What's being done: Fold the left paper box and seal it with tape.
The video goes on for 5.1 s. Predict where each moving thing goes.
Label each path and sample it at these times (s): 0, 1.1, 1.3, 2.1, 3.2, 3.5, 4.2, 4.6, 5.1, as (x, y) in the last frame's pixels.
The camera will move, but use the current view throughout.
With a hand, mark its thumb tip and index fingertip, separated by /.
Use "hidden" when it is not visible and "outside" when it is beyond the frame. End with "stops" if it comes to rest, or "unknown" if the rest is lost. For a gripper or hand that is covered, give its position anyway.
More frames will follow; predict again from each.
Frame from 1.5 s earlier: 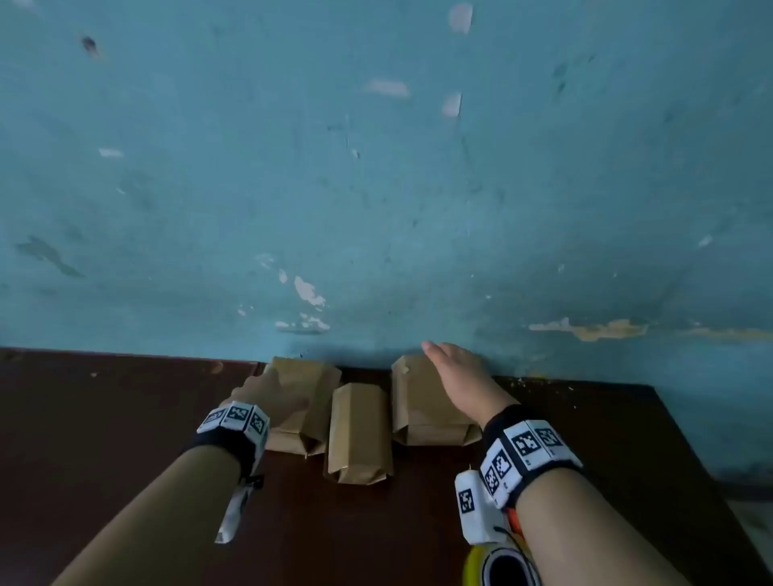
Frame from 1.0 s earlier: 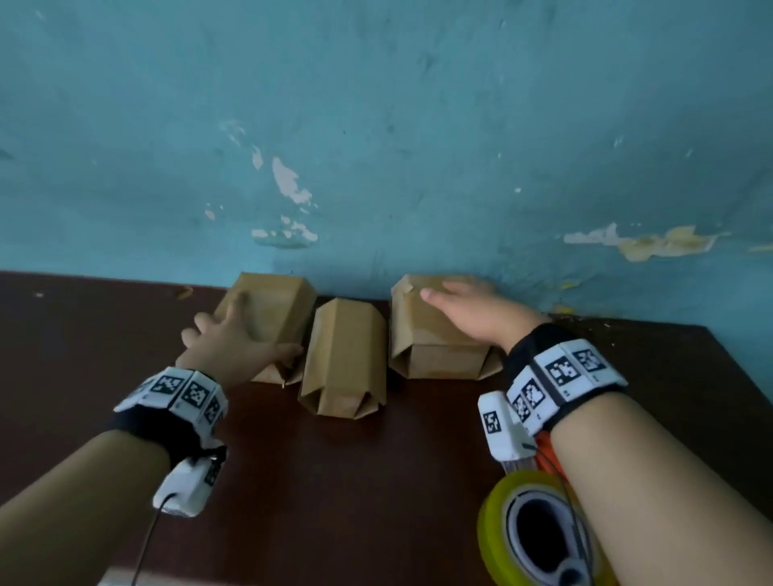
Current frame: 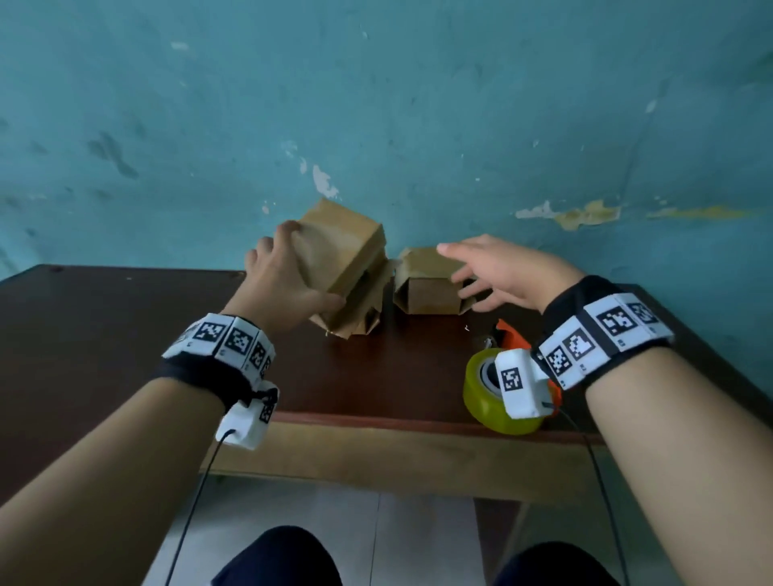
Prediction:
brown cardboard box: (341, 260) (394, 347) (391, 350) (403, 356) (412, 358) (431, 374) stops
orange tape dispenser with yellow tape roll: (507, 384) (507, 384) (507, 384) (506, 380) (511, 301) (452, 297) (426, 305) (423, 309) (420, 311)
left hand: (341, 301)/(300, 227) (386, 355)/(385, 326) (382, 347)/(383, 334) (387, 368)/(383, 317) (399, 377)/(396, 330) (417, 388)/(413, 343) (413, 370)/(418, 345) (384, 349)/(396, 347) (367, 329)/(376, 332)
right hand: (436, 247)/(443, 254) (412, 306)/(405, 327) (403, 307)/(405, 324) (504, 344)/(516, 320) (535, 295)/(552, 279) (478, 286)/(474, 252) (468, 295)/(427, 254) (467, 299)/(421, 259) (462, 298)/(412, 264)

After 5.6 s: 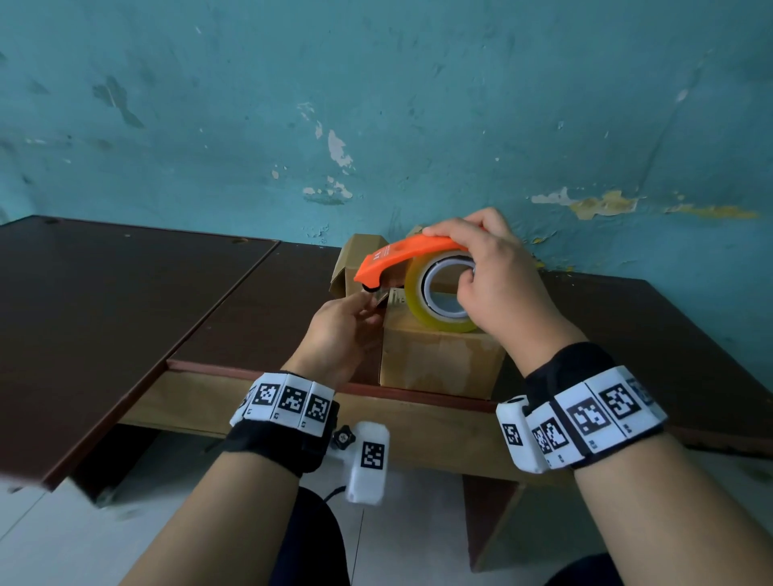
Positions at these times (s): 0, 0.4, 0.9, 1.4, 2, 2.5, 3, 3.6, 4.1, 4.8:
orange tape dispenser with yellow tape roll: (432, 282) (425, 283) (418, 283) (419, 282) (417, 283) (417, 284) (419, 283) (416, 277) (433, 278) (429, 283)
left hand: (367, 298)/(376, 309) (372, 303)/(378, 316) (375, 306)/(384, 325) (374, 300)/(382, 317) (381, 301)/(397, 318) (379, 299)/(386, 286) (371, 310)/(394, 309) (384, 305)/(388, 332) (378, 302)/(382, 301) (376, 308)/(386, 312)
right hand: (476, 270)/(428, 231) (466, 266)/(413, 238) (447, 264)/(399, 240) (450, 265)/(402, 240) (449, 267)/(400, 241) (453, 266)/(403, 242) (457, 264)/(405, 240) (450, 253)/(398, 233) (470, 257)/(420, 232) (464, 263)/(416, 239)

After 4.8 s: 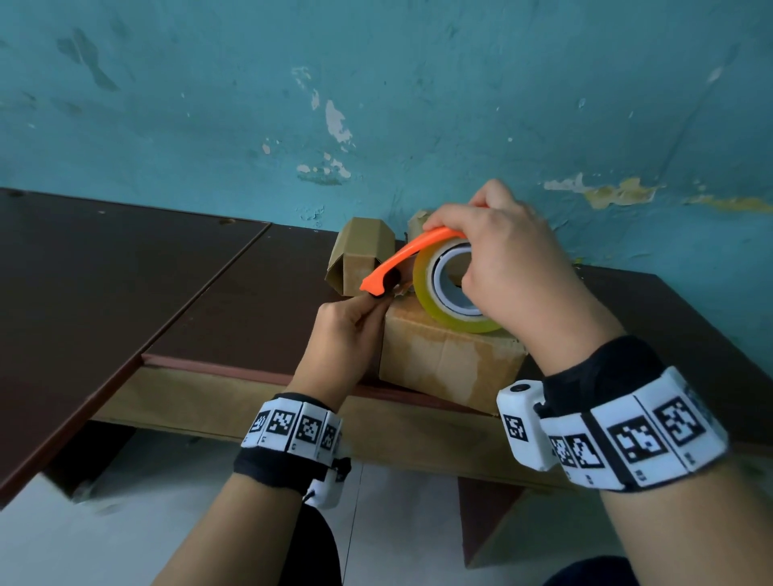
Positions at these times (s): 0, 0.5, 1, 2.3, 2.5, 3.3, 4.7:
brown cardboard box: (449, 354) (448, 352) (450, 353) (466, 358) (467, 358) (472, 353) (470, 351)
orange tape dispenser with yellow tape roll: (442, 275) (443, 277) (446, 277) (468, 279) (472, 278) (507, 281) (552, 282)
left hand: (380, 301)/(390, 305) (380, 304)/(389, 315) (401, 350)/(417, 318) (437, 336)/(381, 357) (429, 338)/(382, 352) (436, 339)/(411, 321) (425, 333)/(426, 323)
right hand: (482, 253)/(429, 225) (484, 254)/(431, 226) (485, 254)/(434, 226) (501, 258)/(445, 236) (505, 256)/(451, 236) (552, 259)/(496, 233) (610, 261)/(558, 222)

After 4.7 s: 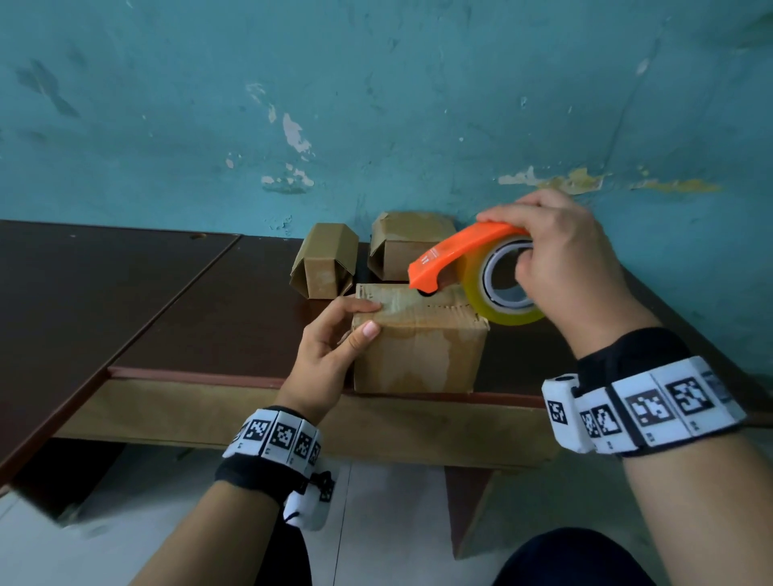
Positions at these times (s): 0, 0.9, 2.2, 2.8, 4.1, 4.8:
orange tape dispenser with yellow tape roll: (488, 268) (486, 275) (485, 267) (507, 277) (522, 296) (523, 304)
left hand: (371, 324)/(375, 315) (439, 330)/(408, 299) (445, 342)/(408, 302) (437, 339)/(403, 299) (436, 337)/(404, 295) (433, 344)/(408, 297)
right hand: (537, 244)/(487, 212) (529, 248)/(481, 222) (542, 252)/(521, 207) (561, 269)/(541, 223) (558, 303)/(564, 247) (557, 284)/(545, 264)

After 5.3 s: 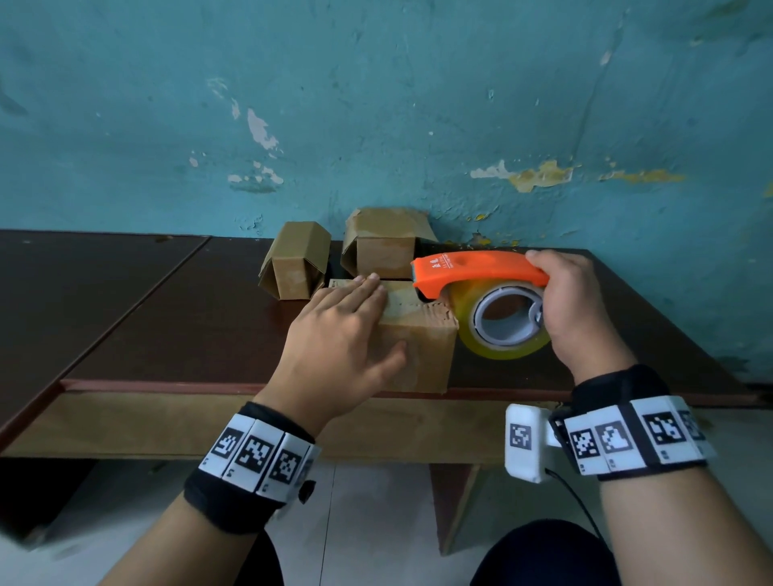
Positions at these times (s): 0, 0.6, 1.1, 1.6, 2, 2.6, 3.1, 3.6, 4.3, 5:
orange tape dispenser with yellow tape roll: (493, 300) (494, 301) (496, 305) (498, 308) (495, 310) (494, 310) (497, 312) (501, 308) (511, 308) (549, 324)
right hand: (527, 243)/(525, 283) (541, 243)/(515, 260) (547, 254)/(531, 280) (534, 257)/(509, 283) (472, 275)/(488, 303) (458, 278)/(479, 302) (458, 284)/(493, 317) (478, 296)/(487, 318) (489, 293)/(505, 320) (533, 311)/(537, 338)

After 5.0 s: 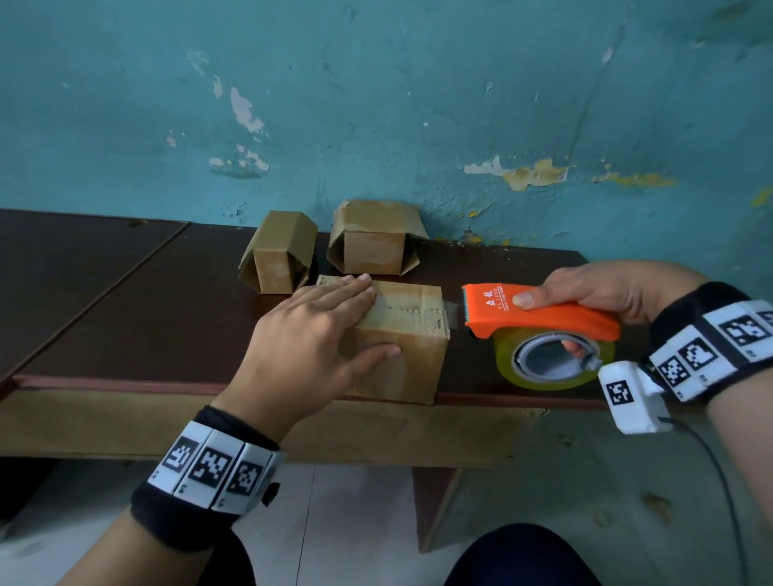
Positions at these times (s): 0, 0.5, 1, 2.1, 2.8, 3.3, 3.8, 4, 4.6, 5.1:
orange tape dispenser with yellow tape roll: (542, 332) (517, 334) (518, 328) (500, 364) (496, 305) (490, 326) (498, 315) (527, 334) stops
left hand: (395, 348)/(372, 295) (394, 350)/(374, 294) (390, 349)/(371, 293) (388, 346)/(368, 292) (388, 346)/(369, 289) (389, 346)/(369, 290) (390, 345)/(369, 289) (390, 344)/(370, 291) (391, 348)/(367, 294) (380, 351)/(367, 294)
right hand: (528, 320)/(528, 345) (493, 325)/(516, 341) (478, 307)/(515, 317) (452, 333)/(503, 355) (480, 283)/(497, 323) (470, 324)/(509, 339) (484, 316)/(520, 318) (487, 310)/(501, 338) (416, 351)/(441, 286) (428, 375)/(444, 305)

